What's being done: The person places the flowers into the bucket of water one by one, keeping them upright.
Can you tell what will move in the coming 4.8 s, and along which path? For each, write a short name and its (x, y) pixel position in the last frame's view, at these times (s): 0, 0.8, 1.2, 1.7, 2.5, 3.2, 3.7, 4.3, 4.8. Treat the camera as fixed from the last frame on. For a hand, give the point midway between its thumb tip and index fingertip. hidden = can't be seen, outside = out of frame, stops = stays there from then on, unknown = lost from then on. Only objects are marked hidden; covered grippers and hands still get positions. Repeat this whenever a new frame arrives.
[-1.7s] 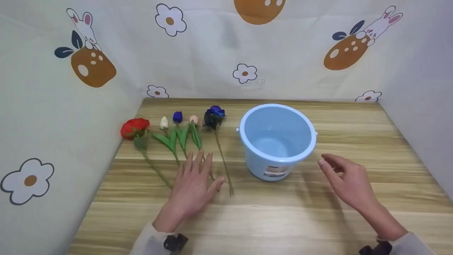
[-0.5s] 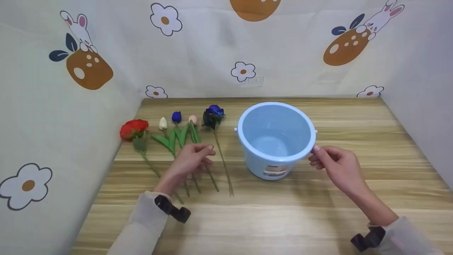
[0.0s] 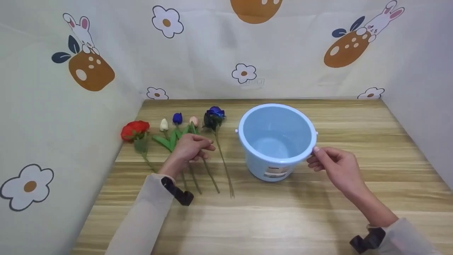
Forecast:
blue rose: (218, 141) (218, 141) (218, 141) (218, 141) (219, 141) (220, 141) (220, 142) (219, 137) (216, 131)
left hand: (208, 144) (210, 141) (212, 141) (213, 143) (214, 144) (216, 145) (213, 144) (212, 138) (213, 130)

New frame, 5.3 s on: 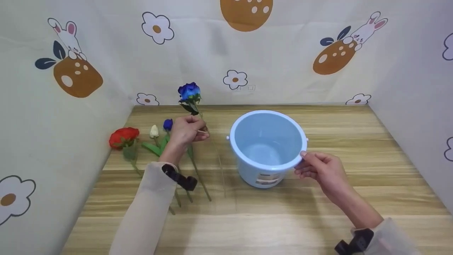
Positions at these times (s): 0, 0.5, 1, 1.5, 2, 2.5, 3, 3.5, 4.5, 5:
blue rose: (205, 127) (205, 121) (205, 110) (207, 99) (209, 94) (213, 91) (221, 90) (233, 90) (258, 93) (263, 95)
left hand: (202, 126) (202, 121) (202, 109) (205, 99) (206, 94) (209, 89) (216, 87) (228, 89) (256, 95) (262, 97)

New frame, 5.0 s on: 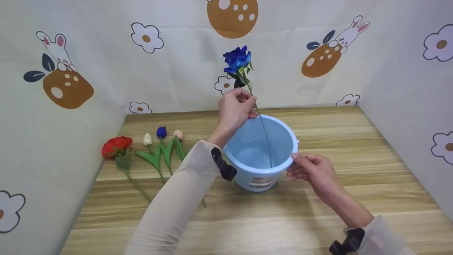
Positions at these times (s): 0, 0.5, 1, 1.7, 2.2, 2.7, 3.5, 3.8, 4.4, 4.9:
blue rose: (253, 99) (261, 100) (268, 102) (275, 110) (275, 117) (274, 118) (273, 120) (272, 120) (276, 119) (271, 120)
left hand: (252, 101) (259, 102) (267, 106) (272, 116) (272, 123) (271, 125) (268, 127) stops

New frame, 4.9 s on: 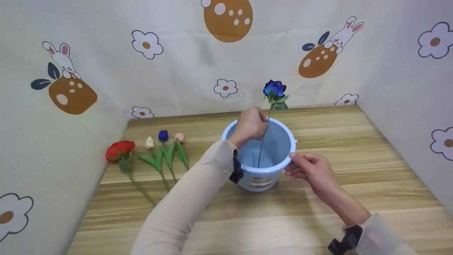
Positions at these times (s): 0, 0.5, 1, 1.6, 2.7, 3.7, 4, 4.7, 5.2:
left hand: (263, 127) (251, 120) (230, 119) (207, 126) (178, 160) (183, 162) (181, 163) (187, 162) (189, 160)

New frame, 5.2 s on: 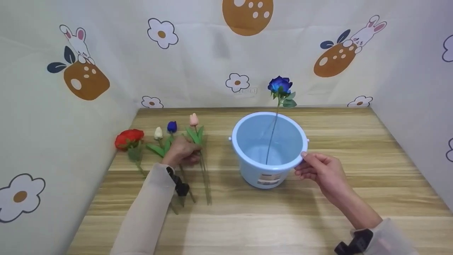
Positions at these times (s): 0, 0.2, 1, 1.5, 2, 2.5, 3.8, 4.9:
pink tulip: (200, 149) (200, 148) (200, 142) (202, 138) (208, 133) (212, 127) (218, 115) (238, 108)
left hand: (197, 152) (197, 150) (197, 142) (198, 138) (205, 133) (208, 126) (212, 113) (235, 108)

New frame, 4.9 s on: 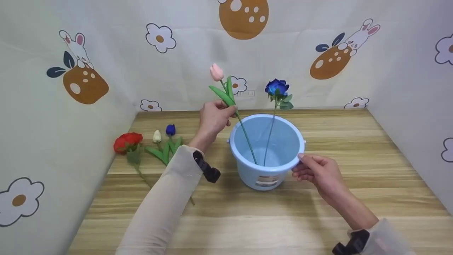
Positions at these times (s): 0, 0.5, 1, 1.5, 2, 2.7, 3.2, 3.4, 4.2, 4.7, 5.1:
pink tulip: (236, 110) (246, 114) (255, 120) (259, 125) (262, 130) (261, 130) (262, 130) stops
left hand: (232, 111) (243, 118) (251, 123) (257, 130) (258, 135) (257, 134) (257, 134) (257, 135) (258, 135) (255, 131) (248, 124)

